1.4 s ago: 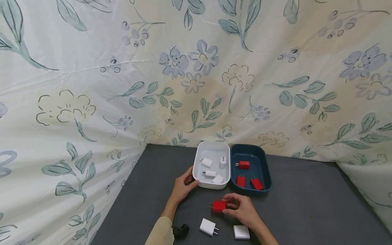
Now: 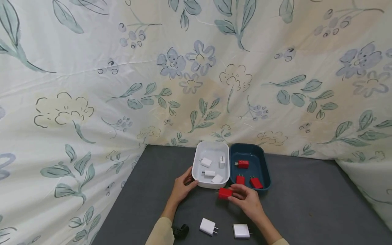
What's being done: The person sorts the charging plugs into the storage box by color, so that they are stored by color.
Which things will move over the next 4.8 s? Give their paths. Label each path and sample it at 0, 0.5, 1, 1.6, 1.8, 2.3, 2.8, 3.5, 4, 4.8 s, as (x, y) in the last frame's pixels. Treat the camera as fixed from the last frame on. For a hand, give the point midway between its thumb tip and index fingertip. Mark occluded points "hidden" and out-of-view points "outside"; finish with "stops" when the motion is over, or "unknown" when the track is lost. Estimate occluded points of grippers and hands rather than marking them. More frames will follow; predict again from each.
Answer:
red charging plug: (225, 194) (227, 190) (228, 185) (233, 179) (233, 177) (238, 174) (243, 171) (251, 166) (252, 162) (256, 158)
right hand: (231, 193) (232, 189) (234, 185) (239, 178) (240, 177) (244, 174) (250, 170) (258, 166) (258, 162) (263, 158)

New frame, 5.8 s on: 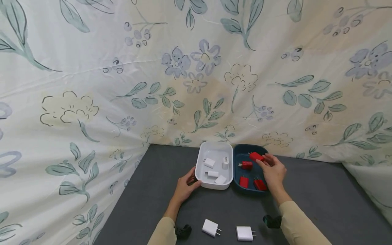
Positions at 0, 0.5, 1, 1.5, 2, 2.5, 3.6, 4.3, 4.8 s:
red charging plug: (257, 157) (254, 172) stops
right hand: (264, 157) (264, 155) (265, 156) (265, 157) (263, 158) (262, 161) (258, 170) (258, 178) (257, 184)

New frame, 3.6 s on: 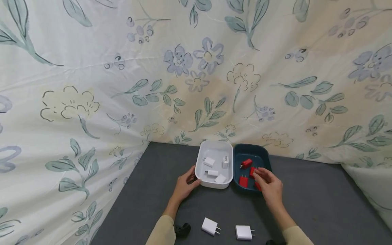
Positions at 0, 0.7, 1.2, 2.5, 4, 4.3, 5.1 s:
right hand: (258, 171) (258, 179) (257, 185) (247, 209) (250, 229) (250, 229) (249, 223)

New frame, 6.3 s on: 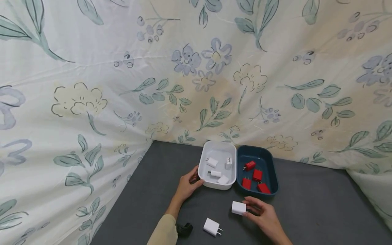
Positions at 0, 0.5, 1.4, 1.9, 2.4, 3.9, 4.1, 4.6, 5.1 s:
white charging plug: (239, 208) (236, 201) (232, 189) (231, 186) (232, 178) (230, 163) (230, 163) (228, 160) (230, 155)
right hand: (245, 205) (242, 200) (239, 189) (237, 185) (238, 178) (236, 164) (236, 162) (234, 160) (235, 155)

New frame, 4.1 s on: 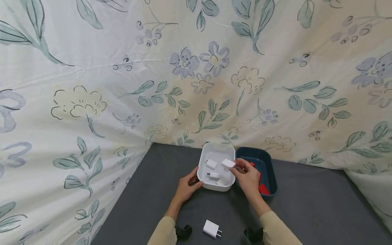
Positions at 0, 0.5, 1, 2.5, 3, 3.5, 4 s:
white charging plug: (228, 164) (227, 161) (228, 156) (212, 177) stops
right hand: (235, 164) (233, 161) (233, 157) (239, 159) (237, 164) (236, 169) (233, 173)

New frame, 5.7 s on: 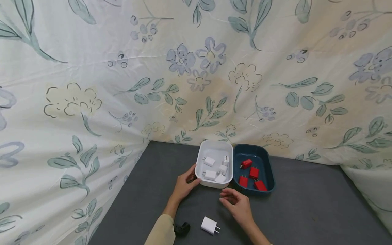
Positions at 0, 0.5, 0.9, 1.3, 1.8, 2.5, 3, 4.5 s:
white charging plug: (209, 225) (209, 225) (209, 225) (209, 225) (208, 225) (209, 225) (212, 216) (219, 180)
right hand: (222, 196) (217, 206) (214, 212) (210, 219) (209, 225) (209, 224) (214, 214) (221, 179)

